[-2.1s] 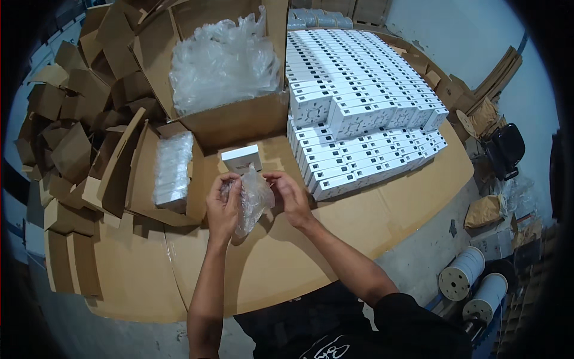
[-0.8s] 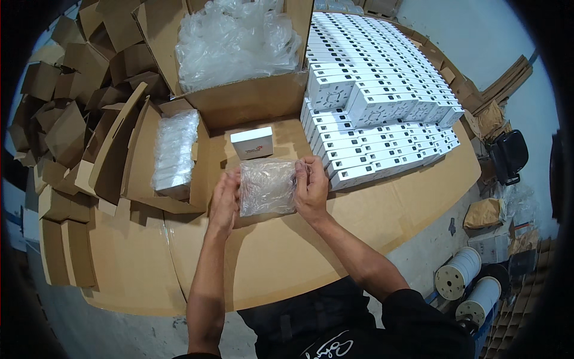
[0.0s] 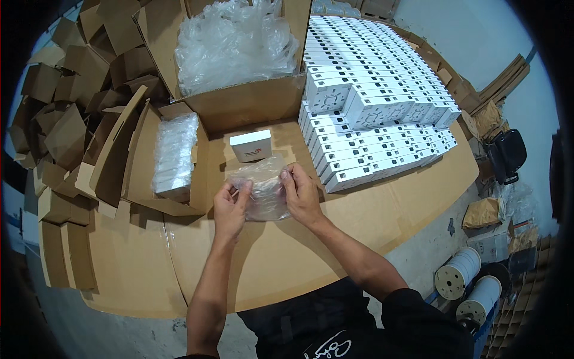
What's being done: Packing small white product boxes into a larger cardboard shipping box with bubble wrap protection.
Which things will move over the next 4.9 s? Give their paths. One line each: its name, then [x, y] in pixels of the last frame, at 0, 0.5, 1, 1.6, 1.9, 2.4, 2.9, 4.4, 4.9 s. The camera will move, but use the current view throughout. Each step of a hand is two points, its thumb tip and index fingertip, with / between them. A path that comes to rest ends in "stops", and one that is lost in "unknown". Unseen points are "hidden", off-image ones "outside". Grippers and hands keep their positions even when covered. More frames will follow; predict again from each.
clear plastic bag: [264, 189] [265, 197] [262, 196] [251, 185] [250, 184] [253, 184] [253, 182] [251, 176] [249, 179]
left hand: [250, 180]/[249, 180] [234, 176]/[239, 185] [246, 184]/[244, 179] [260, 191]/[250, 181] [259, 189]/[250, 179] [251, 180]/[249, 179] [250, 180]/[245, 175] [262, 193]/[248, 177] [260, 196]/[247, 182]
right hand: [283, 172]/[283, 178] [285, 168]/[280, 173] [288, 167]/[284, 173] [260, 174]/[255, 156] [259, 170]/[257, 158] [258, 169]/[258, 157] [271, 162]/[271, 157] [263, 148]/[250, 131] [271, 150]/[266, 129]

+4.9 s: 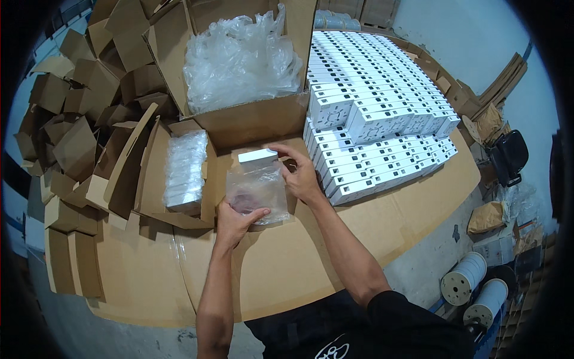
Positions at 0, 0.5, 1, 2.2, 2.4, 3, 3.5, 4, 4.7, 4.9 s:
clear plastic bag: [257, 194] [256, 197] [256, 199] [262, 200] [259, 185] [260, 179] stops
small white product box: [258, 162] [265, 140] [261, 150] [259, 180] [249, 168] [255, 167] [258, 179] stops
left hand: [268, 210]/[255, 197] [265, 212]/[252, 197] [263, 210]/[253, 198] [249, 189]/[251, 188] [243, 177]/[246, 175] [245, 169]/[247, 167] [230, 166]/[240, 162] [236, 167]/[241, 159] [246, 172]/[244, 171] [243, 169]/[237, 177]
right hand: [277, 166]/[273, 146] [282, 151]/[290, 142] [280, 157]/[289, 151] [273, 167]/[277, 159] [271, 162]/[271, 155] [276, 156]/[266, 160] [280, 153]/[267, 153] [275, 163]/[268, 149] [270, 166]/[268, 166] [270, 164]/[272, 163]

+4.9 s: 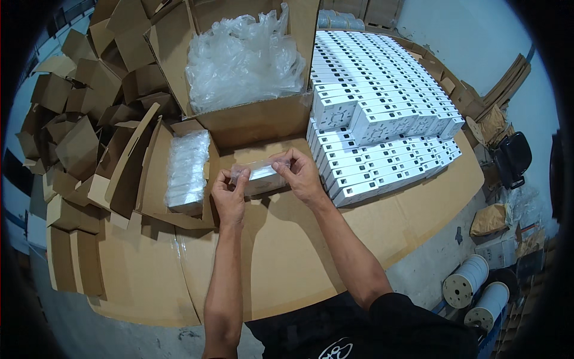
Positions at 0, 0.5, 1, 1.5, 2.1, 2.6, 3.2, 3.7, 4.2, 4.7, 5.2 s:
clear plastic bag: [262, 177] [263, 177] [261, 175] [265, 177] [258, 179] [261, 161] [184, 182] [173, 207] [184, 214] stops
small white product box: [262, 179] [263, 179] [261, 178] [265, 178] [258, 179] [263, 161] [186, 182] [173, 208] [184, 215] stops
left hand: [246, 170]/[240, 177] [244, 167]/[240, 173] [243, 168]/[232, 167] [259, 180]/[258, 171] [260, 179]/[252, 165] [259, 201]/[241, 181] [266, 285]/[253, 263] [264, 285]/[254, 267] [265, 284]/[256, 267] [265, 283]/[257, 266] [274, 263]/[257, 239]
right hand: [273, 164]/[276, 163] [279, 166]/[274, 155] [274, 171]/[267, 166] [273, 170]/[269, 164] [276, 176]/[269, 162] [279, 164]/[275, 151] [210, 187]/[211, 170] [196, 213]/[189, 201] [202, 217]/[194, 212] [205, 216]/[200, 213] [229, 193]/[215, 182]

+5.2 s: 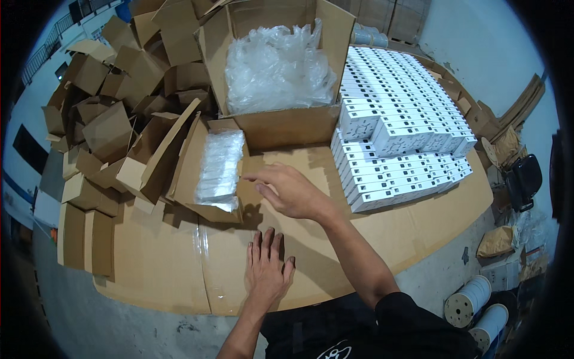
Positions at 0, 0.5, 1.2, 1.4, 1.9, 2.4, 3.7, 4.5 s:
small white product box: [399, 143] [399, 143] [399, 143] [400, 144] [400, 151] [361, 143] [291, 160] [290, 165]
left hand: [291, 260]/[278, 235] [294, 219]/[282, 196] [286, 186]/[279, 168] [286, 185]/[278, 167] [285, 185]/[278, 166] [286, 180]/[278, 165] [276, 173]/[272, 157] [282, 177]/[270, 158]
right hand: [260, 188]/[247, 178] [305, 169]/[298, 155] [396, 149]/[397, 127] [396, 151]/[395, 133] [400, 155]/[398, 141] [369, 155]/[364, 136] [304, 171]/[311, 154] [311, 177]/[310, 157]

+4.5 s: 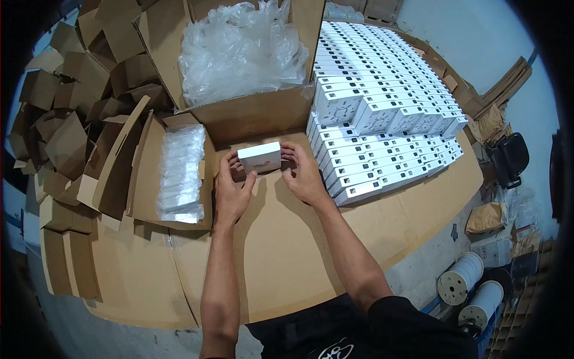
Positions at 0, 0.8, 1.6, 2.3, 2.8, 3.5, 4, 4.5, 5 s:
clear plastic bag: hidden hidden outside [272, 150] [264, 193] [274, 191] [276, 183] [276, 189] [268, 195]
left hand: [253, 172]/[237, 152] [262, 18]/[256, 16] outside [242, 128]/[247, 128] [246, 178]/[247, 180] [260, 184]/[255, 175] [254, 192]/[254, 187] [262, 210]/[259, 200] [236, 185]/[243, 194]
right hand: [286, 169]/[283, 147] [285, 184]/[284, 164] [282, 184]/[281, 166] [292, 176]/[295, 160] [285, 191]/[286, 175] [279, 187]/[273, 179] [290, 175]/[283, 172] [289, 169]/[283, 172] [290, 166]/[287, 171]

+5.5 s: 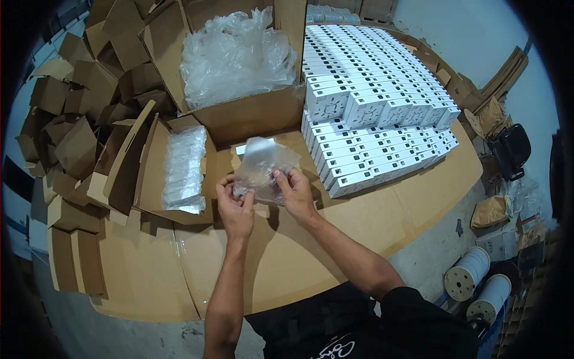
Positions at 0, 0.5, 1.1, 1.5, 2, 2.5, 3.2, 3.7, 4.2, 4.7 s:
small white product box: [256, 153] [256, 153] [256, 153] [256, 153] [256, 153] [256, 153] [258, 154] [269, 130] [262, 143] [261, 169]
clear plastic bag: [265, 171] [254, 189] [260, 187] [262, 188] [257, 187] [256, 186] [256, 184] [256, 185] [257, 185] [261, 187]
left hand: [247, 184]/[238, 178] [225, 180]/[233, 182] [255, 188]/[253, 182] [267, 198]/[260, 187] [264, 195]/[255, 184] [269, 205]/[259, 187] [267, 205]/[254, 188] stops
right hand: [273, 174]/[269, 175] [275, 171]/[269, 181] [280, 168]/[279, 176] [277, 168]/[278, 153] [270, 187]/[267, 180] [260, 186]/[246, 176] [276, 157]/[269, 140] [284, 140]/[292, 133] [282, 143]/[288, 138] [273, 152]/[279, 148]

